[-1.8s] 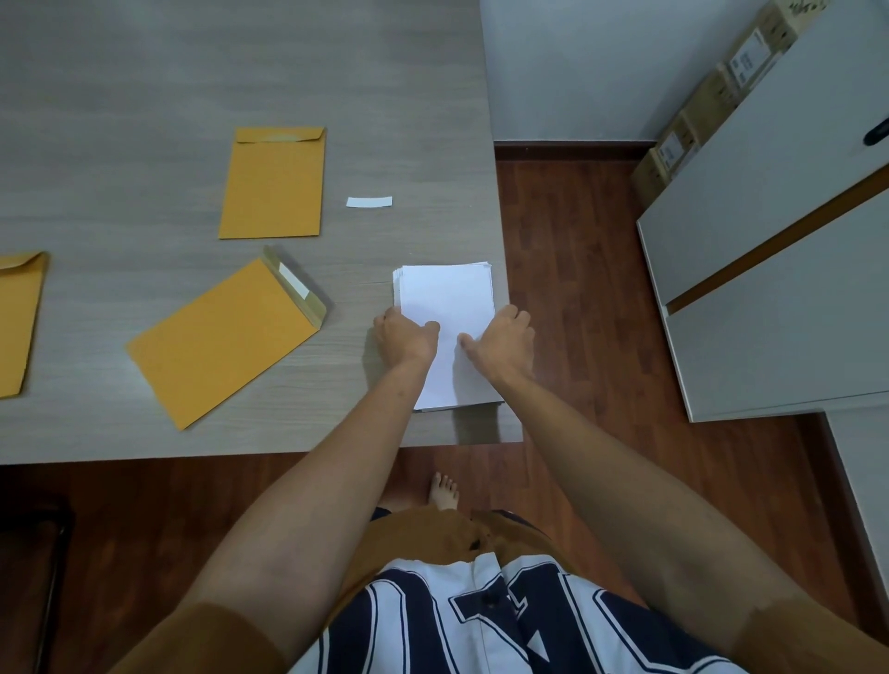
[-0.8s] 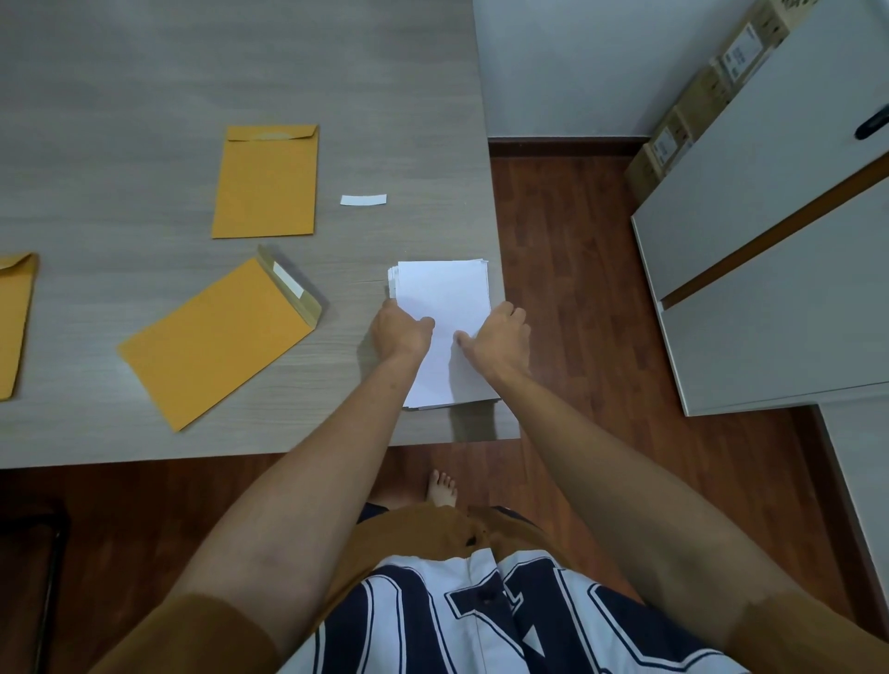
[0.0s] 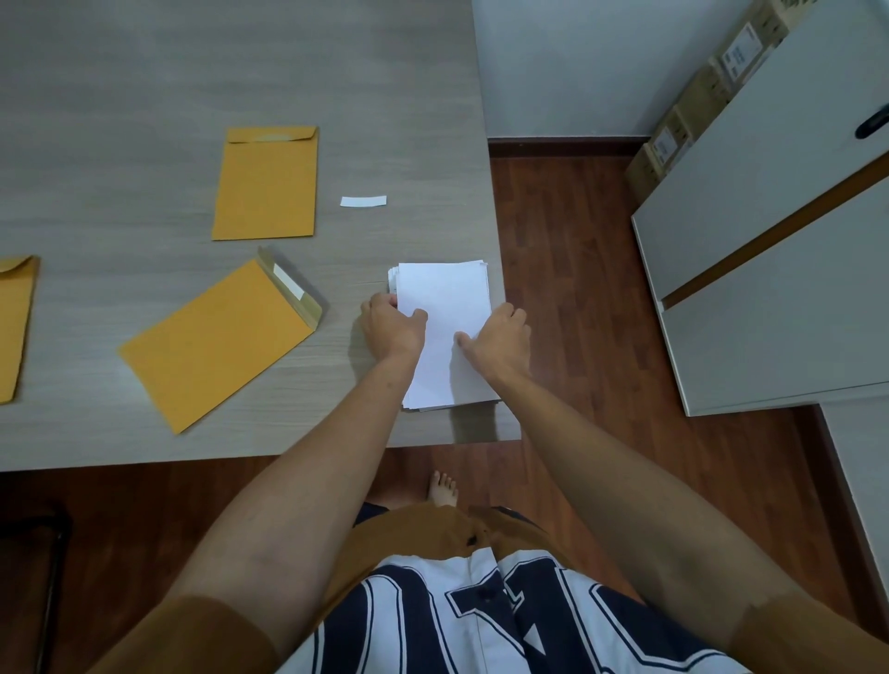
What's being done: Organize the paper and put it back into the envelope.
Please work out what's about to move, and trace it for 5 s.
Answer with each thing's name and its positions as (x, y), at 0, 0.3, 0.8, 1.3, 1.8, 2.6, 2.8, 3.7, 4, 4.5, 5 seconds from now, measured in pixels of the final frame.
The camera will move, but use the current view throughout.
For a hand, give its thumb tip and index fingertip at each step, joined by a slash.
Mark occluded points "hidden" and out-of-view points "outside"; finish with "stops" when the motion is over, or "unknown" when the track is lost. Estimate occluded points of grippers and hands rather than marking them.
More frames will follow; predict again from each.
left hand: (416, 314)/(399, 306) (420, 315)/(405, 310) (446, 311)/(433, 307) (418, 298)/(402, 295) (429, 323)/(412, 319) (427, 324)/(419, 330) (426, 324)/(418, 328) (419, 332)/(394, 321) (428, 332)/(406, 331) (435, 346)/(413, 341) (428, 341)/(402, 319)
right hand: (459, 330)/(500, 312) (459, 331)/(500, 313) (461, 334)/(494, 318) (457, 313)/(477, 310) (482, 336)/(501, 326) (484, 325)/(497, 310) (481, 327)/(495, 315) (490, 333)/(494, 325) stops

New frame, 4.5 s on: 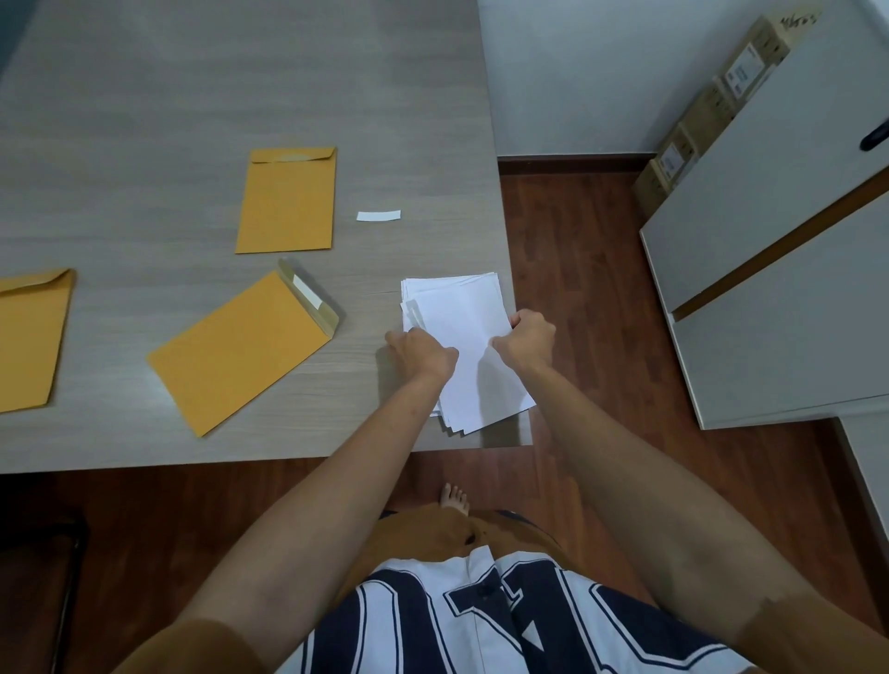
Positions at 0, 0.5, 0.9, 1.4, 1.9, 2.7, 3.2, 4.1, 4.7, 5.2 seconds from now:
bunch of white paper sheets: (468, 352) (469, 351) (469, 351) (472, 351) (452, 320) (283, 270) (207, 250) (189, 236) (143, 184) (208, 251)
left hand: (447, 353)/(426, 349) (441, 348)/(415, 327) (445, 348)/(414, 333) (461, 347)/(440, 331) (439, 323)/(431, 297) (282, 275)/(274, 272) (203, 253)/(207, 253) (130, 250)/(124, 234) (78, 196)/(97, 191) (159, 256)/(166, 247)
right hand: (503, 342)/(507, 333) (502, 341)/(508, 333) (502, 342)/(507, 335) (494, 342)/(506, 335) (477, 288)/(496, 297) (340, 283)/(358, 282) (249, 280)/(258, 257) (236, 241)/(250, 226) (290, 165)/(297, 205) (245, 185)/(246, 228)

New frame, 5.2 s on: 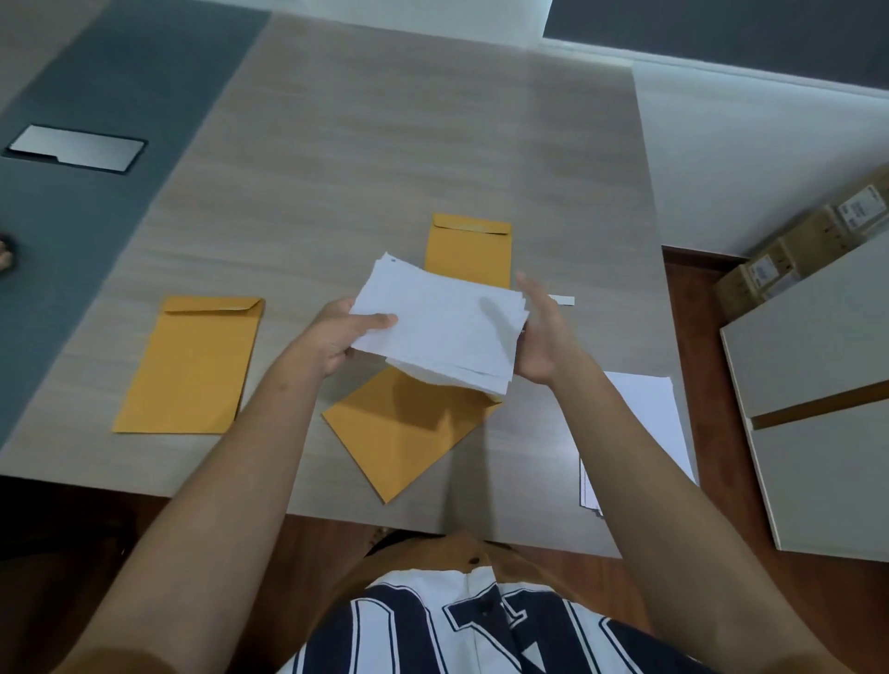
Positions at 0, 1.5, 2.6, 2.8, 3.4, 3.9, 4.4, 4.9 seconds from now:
bunch of white paper sheets: (442, 322) (441, 398) (455, 406) (456, 401) (532, 349) (545, 345) (543, 356) (534, 354)
yellow paper envelope: (406, 424) (406, 424) (406, 424) (406, 424) (414, 410) (413, 413) (413, 405) (409, 400)
left hand: (397, 319)/(394, 308) (398, 412)/(393, 382) (415, 416)/(404, 394) (420, 404)/(407, 386) (464, 424)/(443, 354) (461, 429)/(453, 344) (457, 434)/(455, 342) (450, 428)/(455, 336)
right hand: (513, 276)/(475, 304) (471, 409)/(483, 391) (481, 425)/(492, 405) (482, 409)/(497, 398) (557, 343)/(579, 351) (568, 342)/(588, 348) (561, 348)/(571, 341) (558, 344)/(555, 331)

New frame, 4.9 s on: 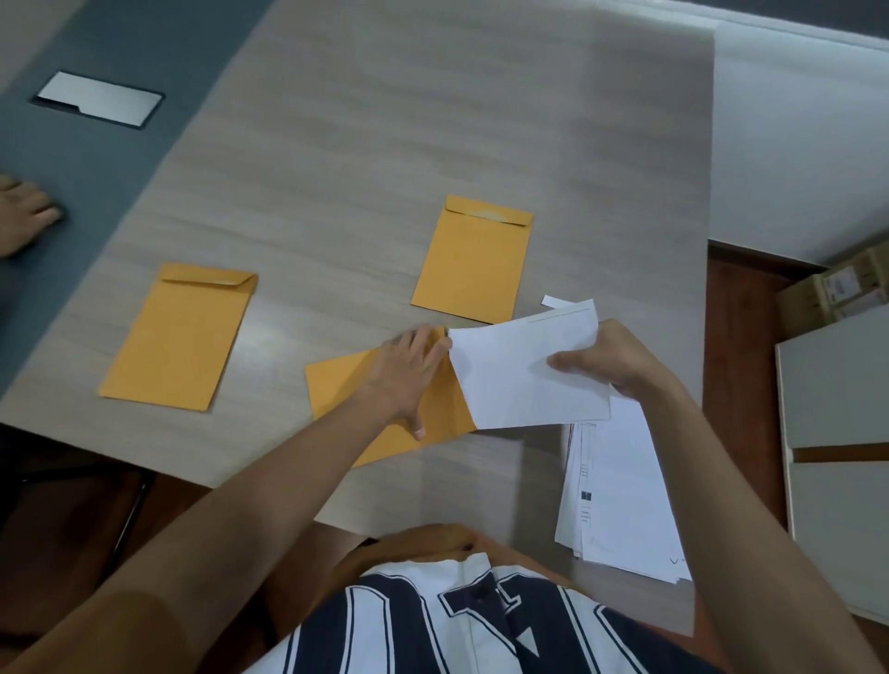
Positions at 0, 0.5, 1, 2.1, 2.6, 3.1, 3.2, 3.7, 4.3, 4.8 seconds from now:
bunch of white paper sheets: (525, 371) (495, 387) (491, 392) (491, 394) (493, 395) hidden hidden hidden hidden hidden
yellow paper envelope: (389, 399) (387, 392) (398, 392) (415, 389) (413, 391) (419, 392) (417, 394) (402, 399) (399, 403) (398, 406)
left hand: (425, 437)/(443, 339) (435, 459)/(462, 337) (451, 457)/(479, 338) (467, 451)/(490, 330) (464, 459)/(480, 333) (466, 456)/(489, 334) (465, 456)/(485, 333) (454, 452)/(459, 349) (462, 423)/(470, 355) (465, 423)/(469, 350)
right hand: (552, 364)/(552, 348) (521, 370)/(528, 366) (515, 393)/(510, 378) (487, 391)/(490, 399) (489, 395)/(491, 400) (490, 396)/(479, 394) (489, 396)/(481, 395) (502, 378)/(495, 379) (493, 395)/(489, 369) (505, 365)/(505, 365)

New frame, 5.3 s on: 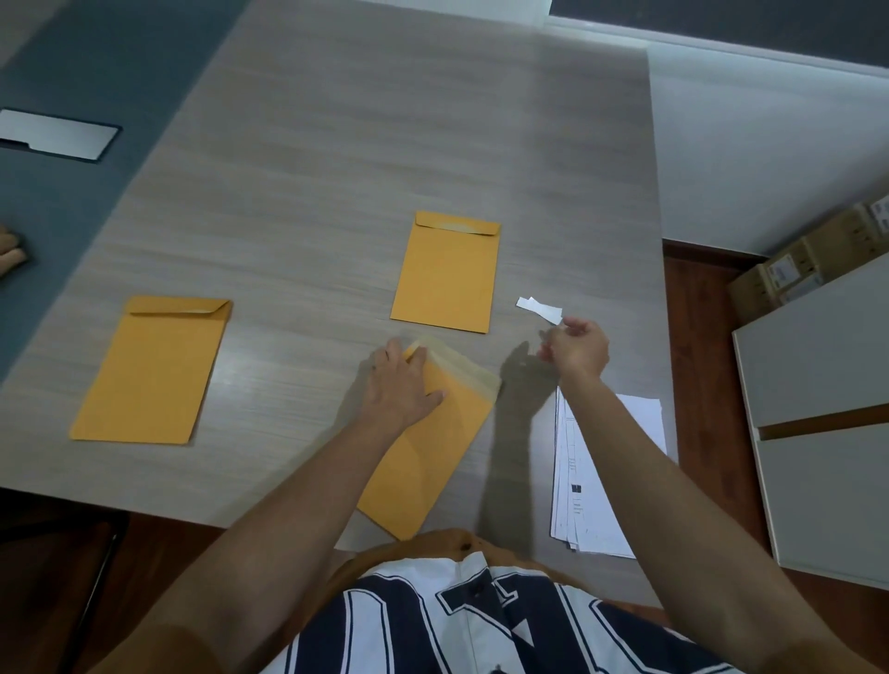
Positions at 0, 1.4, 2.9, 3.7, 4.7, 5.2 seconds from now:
yellow paper envelope: (421, 439) (406, 469) (408, 468) (427, 394) (450, 277) (448, 272)
left hand: (444, 390)/(416, 349) (399, 434)/(396, 384) (405, 413)/(393, 392) (404, 333)/(400, 323) (423, 217)/(418, 203) (450, 247)/(437, 216)
right hand: (550, 336)/(560, 325) (436, 442)/(437, 405) (462, 427)/(478, 433) (458, 347)/(472, 334) (477, 223)/(480, 217) (467, 241)/(471, 226)

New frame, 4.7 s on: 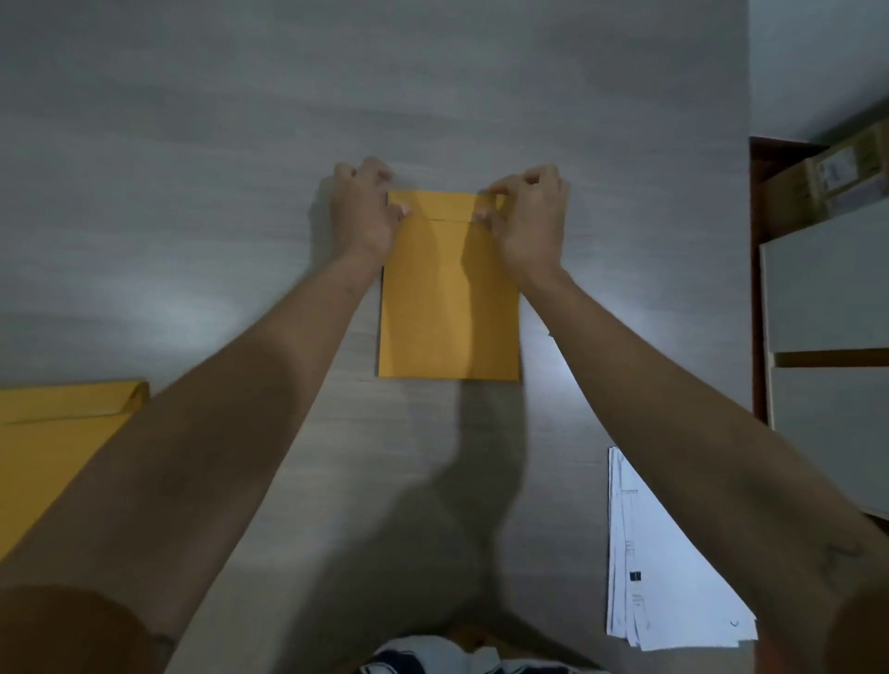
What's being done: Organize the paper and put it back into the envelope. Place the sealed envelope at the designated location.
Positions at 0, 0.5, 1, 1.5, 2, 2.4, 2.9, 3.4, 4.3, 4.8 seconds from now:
yellow paper envelope: (42, 459) (42, 459) (42, 459) (42, 459) (93, 459) (99, 464) (106, 468) (130, 458) (399, 477) (420, 476)
left hand: (403, 205)/(392, 181) (451, 261)/(425, 204) (454, 274)/(420, 207) (335, 349)/(300, 312) (61, 551)/outside (19, 588)/outside (4, 590)/outside (31, 580)/(9, 560) (350, 525)/(360, 453) (434, 557)/(411, 461)
right hand: (486, 210)/(490, 196) (475, 247)/(477, 215) (462, 263)/(474, 214) (397, 322)/(397, 282) (172, 502)/(189, 448) (100, 547)/(113, 552) (112, 524)/(116, 534) (163, 512)/(164, 522) (482, 520)/(532, 469) (492, 514)/(513, 483)

